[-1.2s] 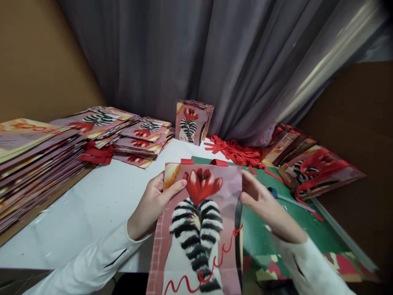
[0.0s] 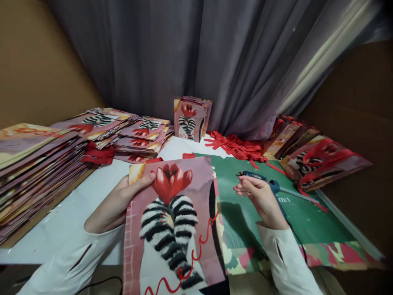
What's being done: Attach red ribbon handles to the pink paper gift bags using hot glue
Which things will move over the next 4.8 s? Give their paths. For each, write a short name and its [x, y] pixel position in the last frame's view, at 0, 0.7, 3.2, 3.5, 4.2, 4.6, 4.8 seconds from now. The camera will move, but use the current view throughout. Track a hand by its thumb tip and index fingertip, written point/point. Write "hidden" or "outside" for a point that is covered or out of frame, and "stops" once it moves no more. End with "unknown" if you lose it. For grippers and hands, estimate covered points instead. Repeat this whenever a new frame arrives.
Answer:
pink zebra and butterfly gift bag with red handles: [174, 229] [195, 200] hidden hidden outside outside outside
left hand: [158, 174]/[161, 166] [175, 186]/[180, 167] outside/[44, 222] [51, 260]/[66, 223] [14, 172]/outside [31, 171]/[27, 156] [26, 168]/[26, 153]
right hand: [241, 180]/[237, 179] [216, 189]/[223, 190] unknown

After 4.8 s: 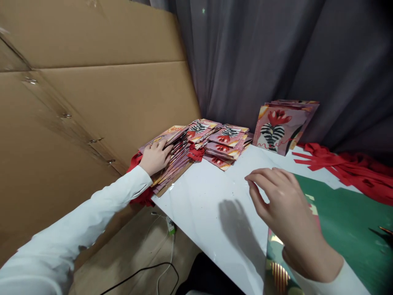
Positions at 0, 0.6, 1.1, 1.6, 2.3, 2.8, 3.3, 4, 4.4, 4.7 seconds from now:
pink zebra and butterfly gift bag with red handles: [164, 138] [162, 137] [163, 139] [165, 144] [160, 146] [166, 138] stops
pink zebra and butterfly gift bag: [277, 130] [277, 130] [277, 130] [277, 130] [277, 129] [284, 188] [279, 184] [276, 168] [267, 156] [267, 153]
red ribbon strip: hidden hidden hidden hidden hidden hidden [342, 168] [329, 250] [313, 254] [292, 239]
left hand: [172, 155]/[172, 146] [171, 158]/[169, 145] [171, 161]/[170, 148] [172, 165]/[178, 151] [181, 164]/[182, 149] unknown
right hand: [252, 184]/[246, 183] [253, 184]/[247, 186] [252, 186]/[248, 187] [242, 177]/[239, 180] [296, 134]/[291, 134] [323, 198]/[324, 212] [338, 151]/[343, 150] [316, 207]/[307, 206] [280, 208]/[283, 210] [274, 203]/[273, 201]

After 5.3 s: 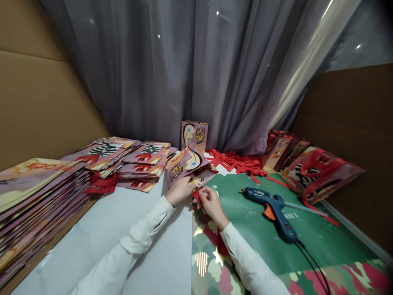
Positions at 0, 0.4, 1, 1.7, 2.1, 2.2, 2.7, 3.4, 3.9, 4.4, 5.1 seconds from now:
red ribbon strip: [209, 229] [209, 230] [207, 224] [208, 224] [211, 226] [214, 229] [231, 224] [204, 218] [204, 223] stops
left hand: [194, 184]/[195, 181] [194, 184]/[195, 182] [194, 187]/[198, 183] [197, 189]/[200, 184] [196, 189]/[198, 185] [195, 186]/[196, 182] [188, 178]/[191, 173] [193, 186]/[194, 185] [200, 192]/[197, 186] [199, 191]/[194, 188] [203, 191]/[195, 189]
right hand: [198, 191]/[200, 194] [197, 192]/[200, 195] [197, 193]/[201, 194] [197, 194]/[202, 196] [196, 195]/[199, 199] [199, 200]/[201, 205] [278, 272]/[283, 287] [203, 184]/[204, 189] [203, 190]/[206, 198] [204, 191]/[206, 198] [207, 187]/[207, 197]

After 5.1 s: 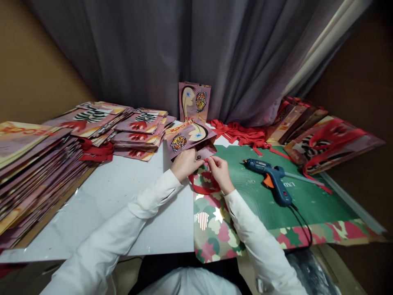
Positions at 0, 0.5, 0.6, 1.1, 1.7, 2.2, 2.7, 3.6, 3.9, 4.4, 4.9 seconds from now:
pink zebra and butterfly gift bag: [190, 138] [192, 137] [192, 137] [193, 137] [192, 145] [201, 148] stops
red ribbon strip: [204, 191] [204, 191] [205, 191] [205, 192] [208, 196] [209, 197] [209, 197] [211, 202] [211, 198] [225, 198] [210, 198]
left hand: [203, 160]/[195, 159] [201, 160]/[195, 157] [200, 159]/[196, 156] [200, 160]/[197, 158] [194, 167]/[193, 167] [196, 177]/[198, 175] [191, 183]/[200, 178] [193, 182]/[202, 177] [195, 183]/[206, 177] [195, 184]/[206, 177] [197, 186]/[207, 178]
right hand: [208, 157]/[207, 166] [206, 159]/[207, 166] [207, 159]/[207, 166] [206, 157]/[209, 163] [211, 158]/[208, 170] [209, 159]/[204, 154] [210, 156]/[207, 152] [217, 208]/[203, 199] [214, 201]/[210, 193] [206, 206]/[201, 189] [211, 201]/[208, 186]

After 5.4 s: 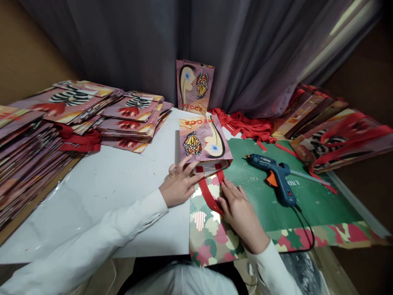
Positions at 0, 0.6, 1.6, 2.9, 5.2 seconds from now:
blue hot glue gun: [277, 171] [277, 171] [280, 172] [225, 172] [240, 167]
left hand: [192, 184]/[205, 175] [191, 183]/[205, 174] [187, 185]/[197, 177] [186, 190]/[199, 178] [185, 191]/[196, 181]
right hand: [221, 198]/[219, 184] [213, 166]/[208, 160] [276, 186]/[278, 182] [234, 186]/[228, 183] [243, 179]/[244, 180]

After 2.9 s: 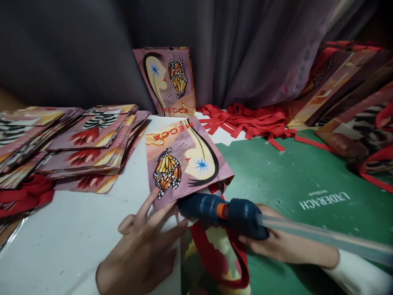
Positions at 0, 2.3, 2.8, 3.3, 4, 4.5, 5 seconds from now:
pink zebra and butterfly gift bag: [184, 162] [181, 165] [176, 167] [176, 166] [183, 161] stops
blue hot glue gun: [230, 215] [240, 219] [221, 227] [307, 235] [224, 212] [220, 207] [231, 208]
left hand: [174, 248]/[190, 225] [171, 252]/[187, 231] [179, 255]/[194, 223] [175, 255]/[186, 231] [163, 250]/[188, 226] [162, 247]/[188, 225] [163, 250]/[188, 225]
right hand: [249, 238]/[238, 235] [264, 232]/[266, 235] [254, 240]/[255, 238] [328, 283]/[307, 249] [235, 243]/[225, 213] [232, 237]/[229, 225] [243, 237]/[242, 220]

